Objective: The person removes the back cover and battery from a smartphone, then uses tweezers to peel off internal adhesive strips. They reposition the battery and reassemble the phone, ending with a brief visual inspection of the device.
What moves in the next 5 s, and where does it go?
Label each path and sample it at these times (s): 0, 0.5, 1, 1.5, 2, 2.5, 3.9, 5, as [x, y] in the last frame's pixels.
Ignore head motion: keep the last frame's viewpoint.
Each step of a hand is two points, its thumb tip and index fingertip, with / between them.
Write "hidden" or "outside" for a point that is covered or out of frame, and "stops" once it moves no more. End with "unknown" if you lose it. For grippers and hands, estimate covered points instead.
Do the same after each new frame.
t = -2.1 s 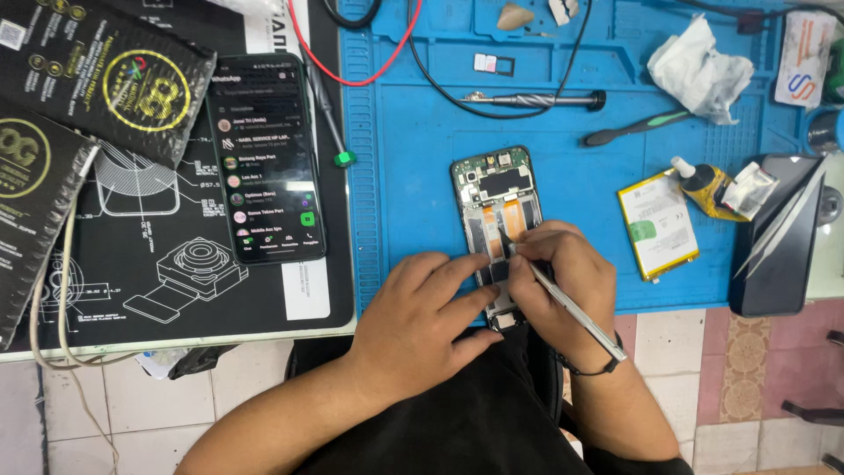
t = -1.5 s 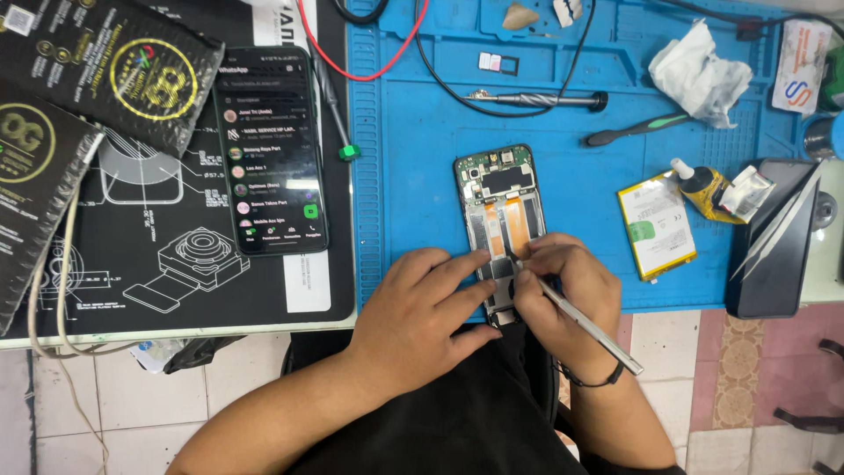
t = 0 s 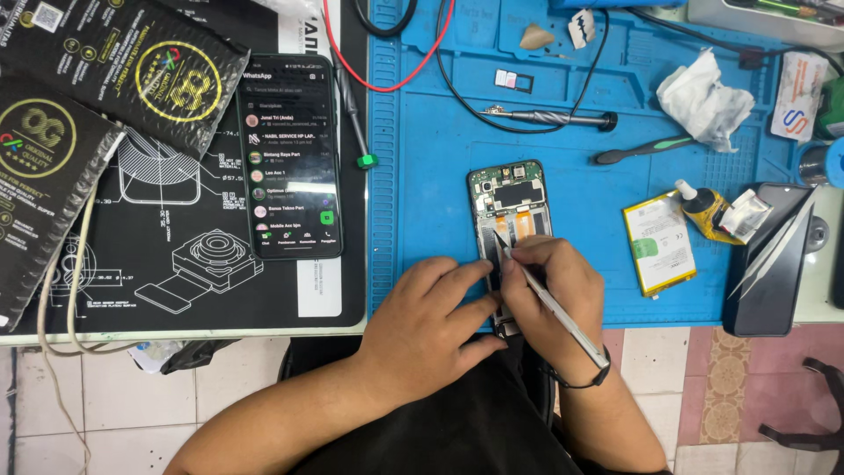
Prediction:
opened smartphone with exposed internals: [516, 248] [517, 249] [513, 249] [513, 248] [511, 248] [497, 251] [514, 250] [511, 250]
silver craft knife: [551, 302] [547, 298] [556, 313] [562, 324] [577, 344] [652, 356] hidden hidden
clear adhesive film strip: hidden hidden hidden hidden hidden hidden [515, 261] [531, 277]
right hand: [507, 258]/[523, 252] [505, 256]/[521, 251] [510, 269]/[525, 264] [514, 284]/[532, 279] [520, 296]/[535, 293] [582, 313]/[596, 304] [506, 262]/[506, 233] [549, 282]/[533, 272]

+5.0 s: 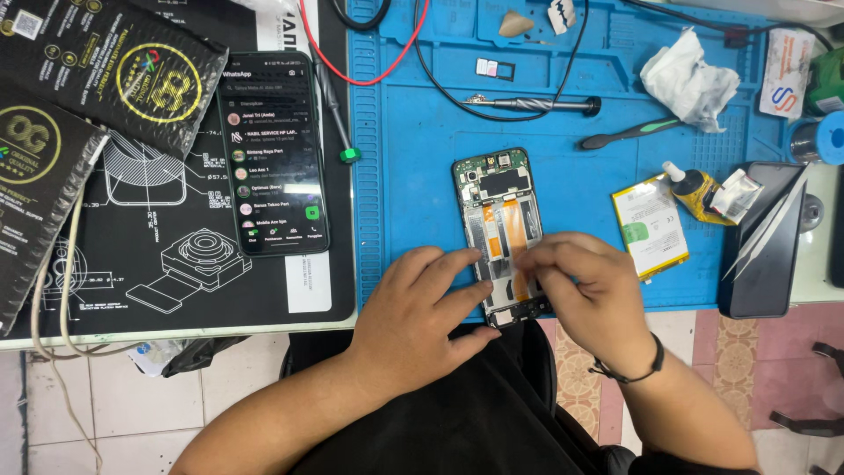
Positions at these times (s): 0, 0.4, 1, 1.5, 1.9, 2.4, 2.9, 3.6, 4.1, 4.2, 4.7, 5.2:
clear adhesive film strip: [522, 263] [520, 256] [512, 263] [552, 279] [457, 349] [127, 334] [132, 339] [139, 362] [138, 353] [132, 356] hidden hidden
left hand: [492, 340]/[485, 289] [490, 338]/[484, 287] [491, 338]/[485, 287] [501, 334]/[492, 271] [413, 380]/[414, 365] [120, 328]/[126, 326] [131, 327]/[117, 324] [137, 342]/[126, 336] [137, 339]/[127, 349] [128, 343]/[117, 350] [66, 357]/[75, 363] [221, 437]/[215, 428]
right hand: [540, 267]/[524, 258] [521, 244]/[531, 239] [512, 262]/[521, 245] [552, 288]/[559, 265] [489, 341]/[480, 317] [488, 317]/[480, 298] [514, 309]/[505, 289] [509, 306]/[502, 286] [509, 309]/[503, 287] [508, 310]/[501, 287] [515, 308]/[506, 289] [569, 275]/[575, 255]

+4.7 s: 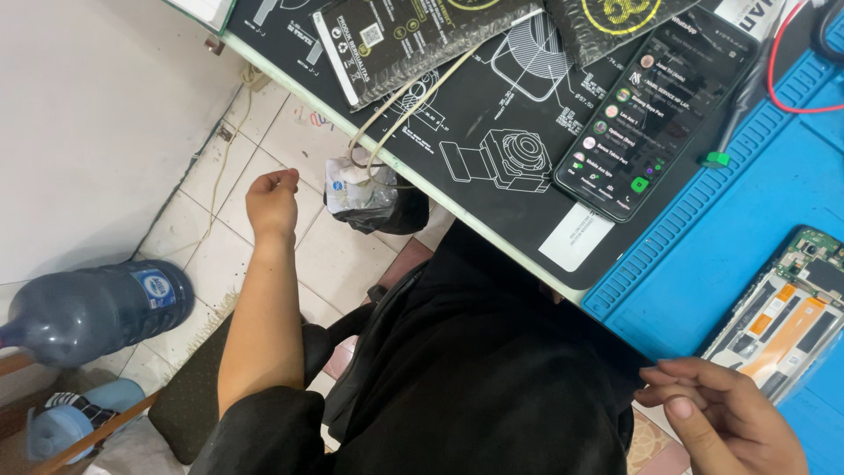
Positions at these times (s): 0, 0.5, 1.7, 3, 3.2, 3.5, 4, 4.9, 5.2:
opened smartphone with exposed internals: [781, 318] [781, 318] [784, 337] [780, 337] [780, 337] [780, 337] [785, 339] stops
left hand: [297, 158]/[295, 166] [380, 301]/[378, 290] [670, 411]/[784, 313] [673, 409]/[774, 308] [673, 411]/[776, 309] [672, 411]/[775, 306] [673, 412]/[779, 308] [680, 414]/[790, 307] [683, 414]/[793, 305]
right hand: [677, 397]/[674, 373] [801, 421]/[826, 410] [749, 406]/[739, 369] [740, 404]/[723, 363] [750, 410]/[729, 361] [733, 398]/[732, 375] [739, 404]/[727, 367] [770, 408]/[719, 369] [770, 407]/[746, 366]

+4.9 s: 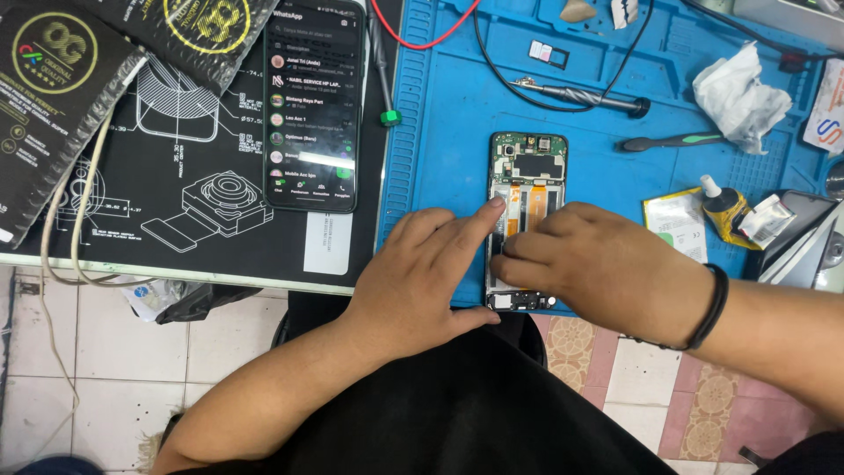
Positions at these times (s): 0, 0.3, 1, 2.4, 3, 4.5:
left hand: [494, 323]/[497, 202] [496, 322]/[497, 200] [496, 322]/[495, 200] [493, 317]/[507, 214] [495, 319]/[500, 261] [530, 284]/[535, 230]
right hand: [550, 278]/[505, 270] [544, 279]/[512, 259] [537, 293]/[510, 262] [537, 278]/[530, 266] [522, 266]/[525, 252] [536, 275]/[539, 246]

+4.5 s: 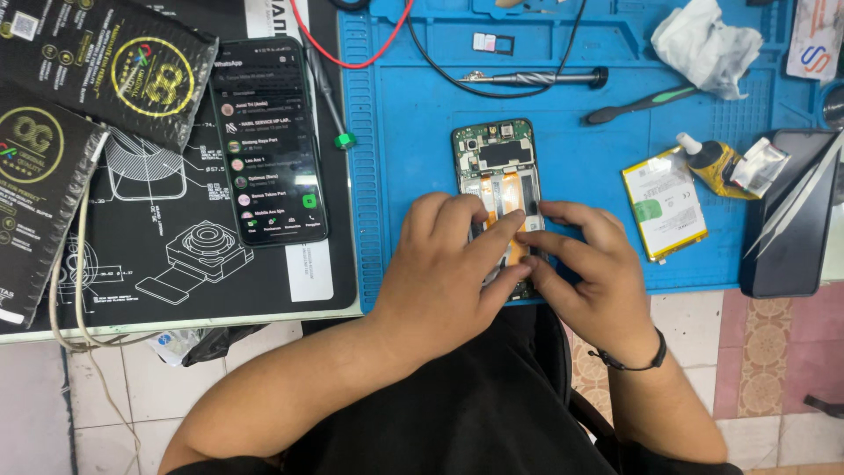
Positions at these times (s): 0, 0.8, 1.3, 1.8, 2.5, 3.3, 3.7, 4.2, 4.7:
clear adhesive film strip: hidden hidden hidden hidden hidden [508, 275] [551, 309] [523, 276] [500, 247]
left hand: [521, 275]/[515, 220] [493, 253]/[489, 246] [505, 261]/[496, 211] [509, 252]/[505, 238] [504, 264]/[507, 253] [500, 291]/[496, 296] [545, 317]/[529, 324] [501, 305]/[481, 198] [499, 296]/[488, 205]
right hand: [530, 263]/[527, 233] [523, 266]/[523, 237] [524, 264]/[523, 237] [524, 264]/[522, 237] [524, 263]/[521, 237] [522, 260]/[517, 234] [513, 261]/[516, 230] [501, 262]/[500, 238] [506, 249]/[515, 245]

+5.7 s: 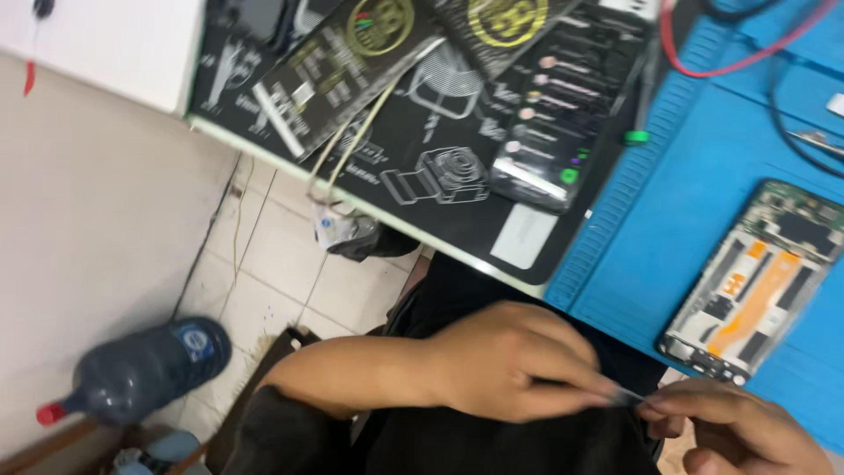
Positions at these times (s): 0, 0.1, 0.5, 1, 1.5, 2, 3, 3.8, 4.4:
opened smartphone with exposed internals: [754, 282] [754, 282] [754, 282] [754, 282] [754, 282] [730, 287] [732, 284] stops
clear adhesive film strip: [630, 396] [521, 335] [331, 212] [333, 221] hidden hidden hidden hidden hidden
left hand: [589, 402]/[599, 390] [487, 345]/[494, 334] [327, 209]/[319, 208] [334, 217]/[327, 213] [324, 287]/[323, 281] [648, 434]/[690, 386] [652, 384]/[720, 276] [662, 380]/[714, 301] [675, 350]/[723, 308]
right hand: [692, 433]/[661, 398] [716, 395]/[695, 364] [760, 353]/[742, 328] [788, 347]/[777, 325] [829, 369]/outside [746, 260]/[766, 232] [745, 336]/[764, 322] [710, 393]/[718, 377] [701, 335]/[720, 318]

